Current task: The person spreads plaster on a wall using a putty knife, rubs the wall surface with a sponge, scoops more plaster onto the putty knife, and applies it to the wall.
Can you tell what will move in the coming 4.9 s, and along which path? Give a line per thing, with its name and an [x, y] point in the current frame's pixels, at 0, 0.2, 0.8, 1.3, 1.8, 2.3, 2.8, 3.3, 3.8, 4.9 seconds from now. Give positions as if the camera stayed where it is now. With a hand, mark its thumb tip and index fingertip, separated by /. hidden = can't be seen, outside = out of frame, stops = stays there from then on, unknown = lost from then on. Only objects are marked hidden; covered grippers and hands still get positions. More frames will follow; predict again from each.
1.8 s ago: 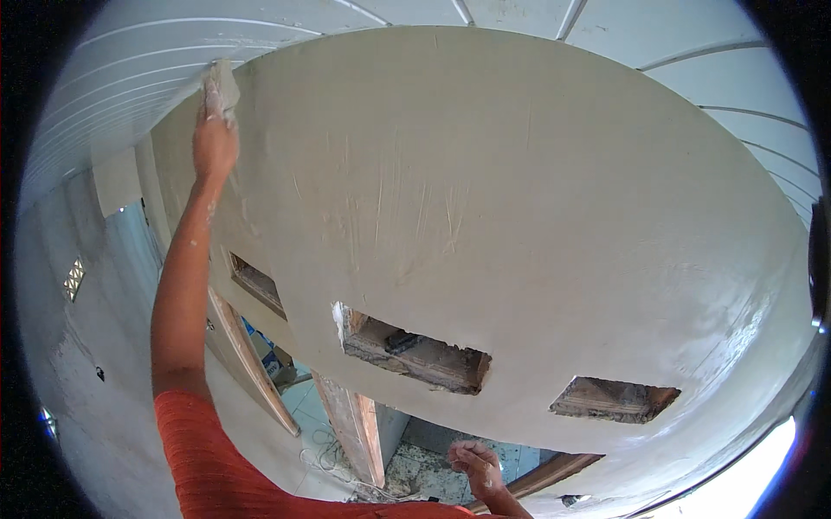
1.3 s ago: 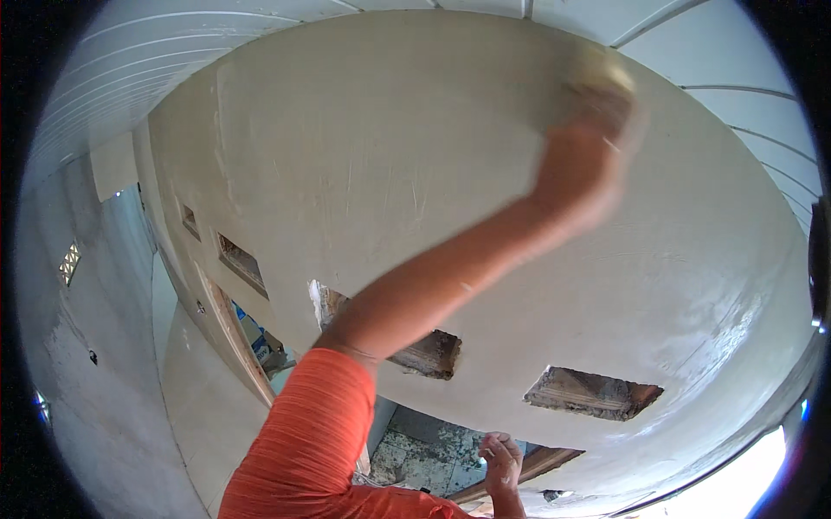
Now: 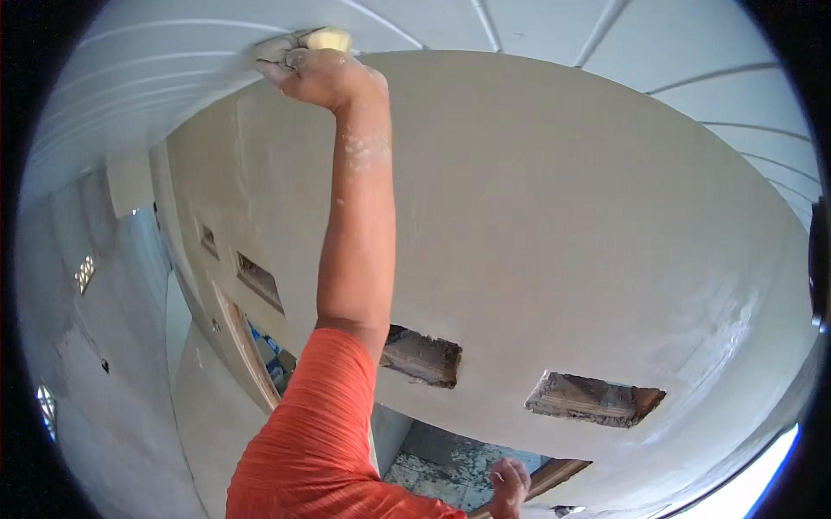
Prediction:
yellow sponge: [306, 47] [476, 22] [498, 30] [462, 40] [541, 69] [507, 66] [680, 183] [284, 81] hidden [273, 93]
left hand: [338, 45]/[328, 34] [494, 29]/[418, 8] [531, 46]/[446, 24] [489, 48]/[425, 42] [536, 78]/[490, 66] [532, 73]/[489, 55] [678, 220]/[705, 209] [285, 99]/[293, 72] [252, 49]/[237, 60] [289, 84]/[273, 82]
right hand: [506, 461]/[505, 459] [537, 464]/[536, 464] unknown

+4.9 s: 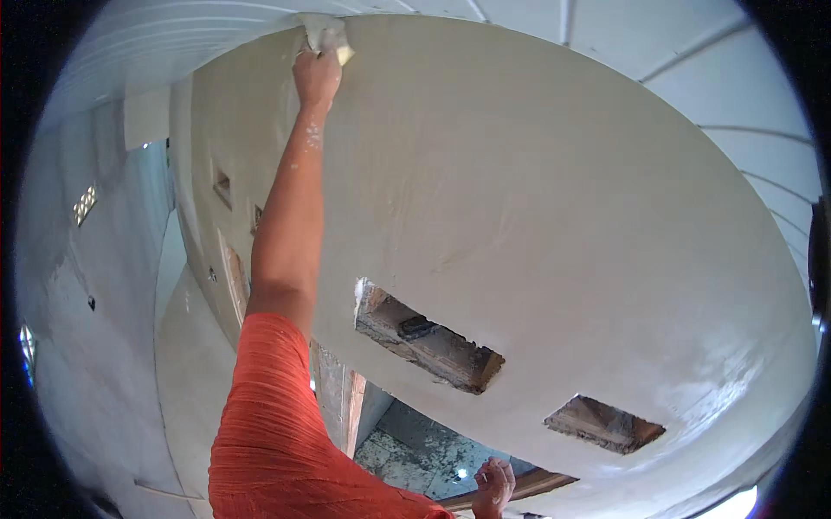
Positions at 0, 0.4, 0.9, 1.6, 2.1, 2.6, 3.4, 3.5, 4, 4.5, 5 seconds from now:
yellow sponge: [326, 39] [699, 224] [344, 73] [708, 244] [568, 455] [555, 437] [645, 296] [478, 322] [725, 261] [621, 234] [450, 148]
left hand: [349, 33]/[327, 28] [686, 237]/[711, 218] [324, 93]/[334, 69] [692, 274]/[718, 254] [549, 450]/[559, 451] [540, 469]/[552, 443] [441, 467]/[449, 460] [446, 463]/[455, 455] [401, 428]/[410, 420] [362, 407]/[371, 400] [346, 391]/[355, 384]
right hand: [496, 460]/[494, 460] [490, 466]/[490, 466] [476, 459]/[474, 459] [499, 467]/[495, 466] [544, 499]/[565, 472] [533, 476]/[569, 436] [608, 334]/[632, 313] [493, 357]/[492, 330] [701, 269]/[733, 273] [599, 255]/[637, 235] [445, 192]/[447, 145]

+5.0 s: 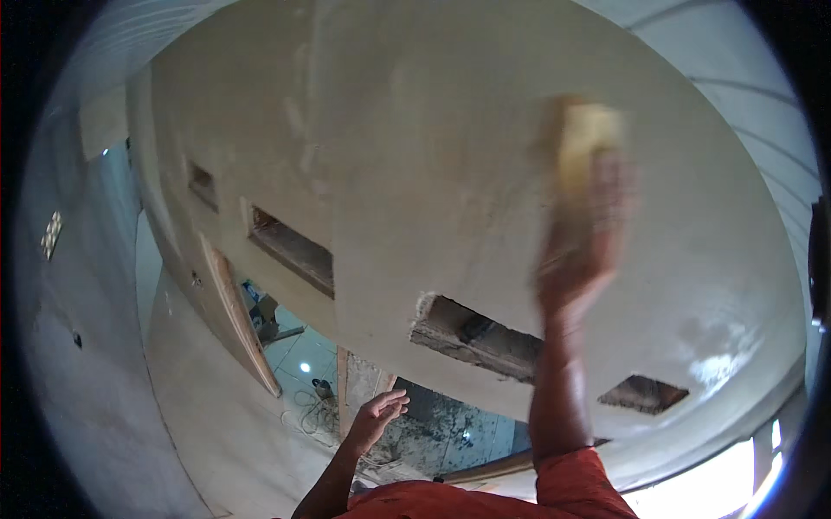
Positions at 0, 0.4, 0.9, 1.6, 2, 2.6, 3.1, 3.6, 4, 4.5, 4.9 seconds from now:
yellow sponge: [584, 158] [293, 263] [345, 308] [301, 19] [317, 168] [323, 200] [307, 189] [326, 154] [344, 166] outside outside
left hand: [399, 403]/[403, 390] [365, 392]/[359, 361] [364, 329]/[301, 299] [306, 26]/[300, 3] [317, 178]/[308, 157] [320, 210]/[318, 195] [305, 178]/[301, 165] [327, 166]/[326, 150] [337, 190]/[341, 171] [328, 17]/outside outside
right hand: [565, 205]/[593, 159] [310, 282]/[310, 244] [382, 331]/[362, 318] [485, 432]/[479, 419] [486, 420]/[479, 409] [476, 423]/[466, 417] [468, 430]/[464, 425] [462, 432]/[459, 423] [458, 436]/[454, 427] [457, 451]/[451, 442] [457, 449]/[454, 442]

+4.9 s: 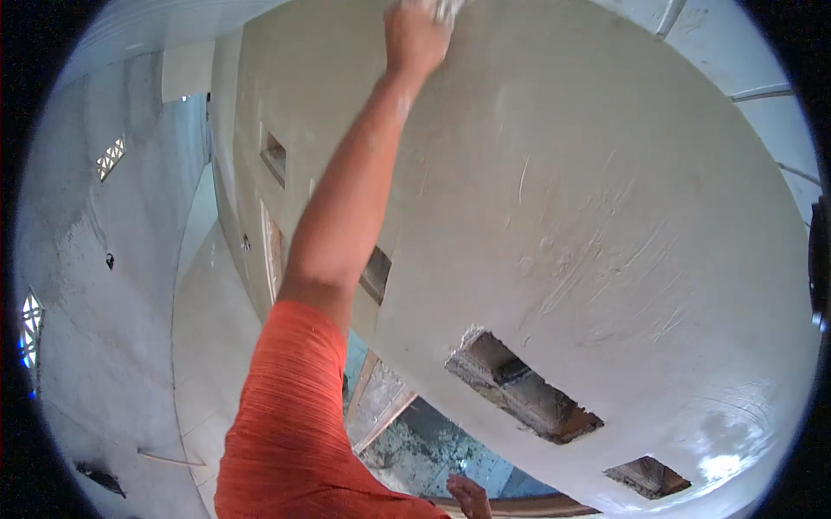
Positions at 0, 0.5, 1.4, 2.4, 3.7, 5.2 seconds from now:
yellow sponge: [444, 6] [487, 281] outside outside outside hidden
left hand: [451, 5]/outside [381, 419]/[378, 412] outside outside/[360, 518] outside outside
right hand: [452, 483]/[453, 475] [446, 494]/[445, 485] outside outside outside outside

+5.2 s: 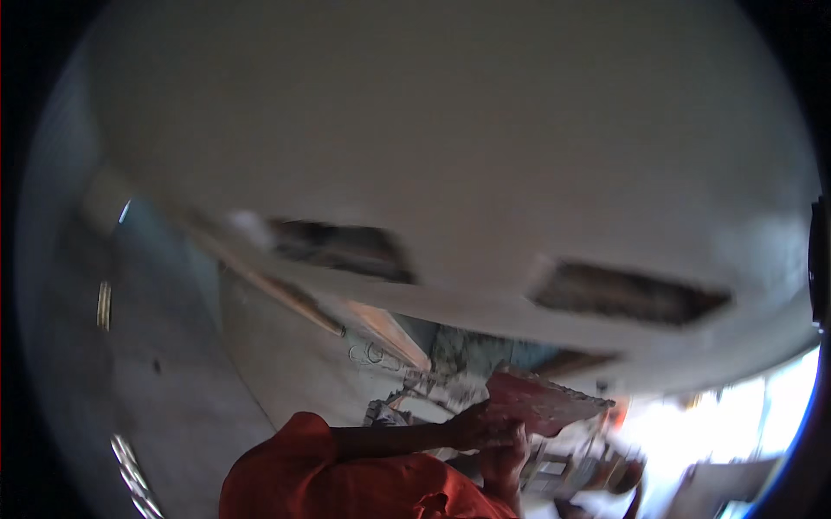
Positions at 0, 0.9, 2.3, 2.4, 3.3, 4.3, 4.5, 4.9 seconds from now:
pink plastic putty knife: [543, 404] [100, 190] [157, 166] [166, 191] [102, 93] [94, 131] [119, 69] [134, 114]
left hand: [505, 440]/[517, 417] [103, 199]/[110, 196] [156, 193]/[155, 182] [165, 213]/[159, 191] [88, 136]/[85, 121] [89, 148]/[97, 147] [106, 106]/[115, 108] [78, 130]/[79, 135]
right hand: [511, 424]/[500, 415] [389, 370]/[389, 360] [379, 355]/[379, 350] [375, 351]/[375, 347] [404, 350]/[404, 342] [368, 353]/[370, 350] [369, 351]/[370, 347] [375, 353]/[375, 351]

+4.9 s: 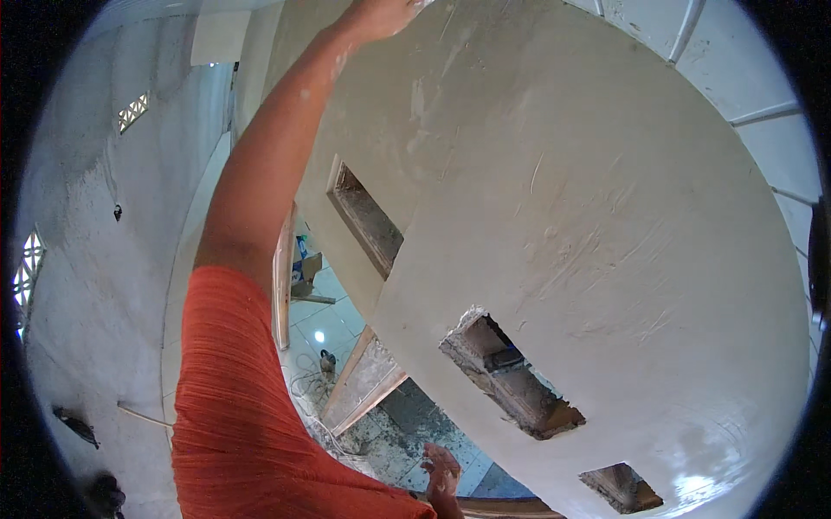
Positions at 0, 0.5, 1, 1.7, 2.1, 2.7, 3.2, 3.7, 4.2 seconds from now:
pink plastic putty knife: [474, 100] [425, 173] [443, 31] [436, 77] [433, 102] outside [420, 193] [457, 169] [401, 194]
left hand: [436, 3]/outside [389, 178]/[401, 162] [446, 22]/[427, 30] outside [406, 104]/[412, 96] outside [378, 200]/[381, 191] [441, 204]/[451, 167] [401, 173]/[407, 188]

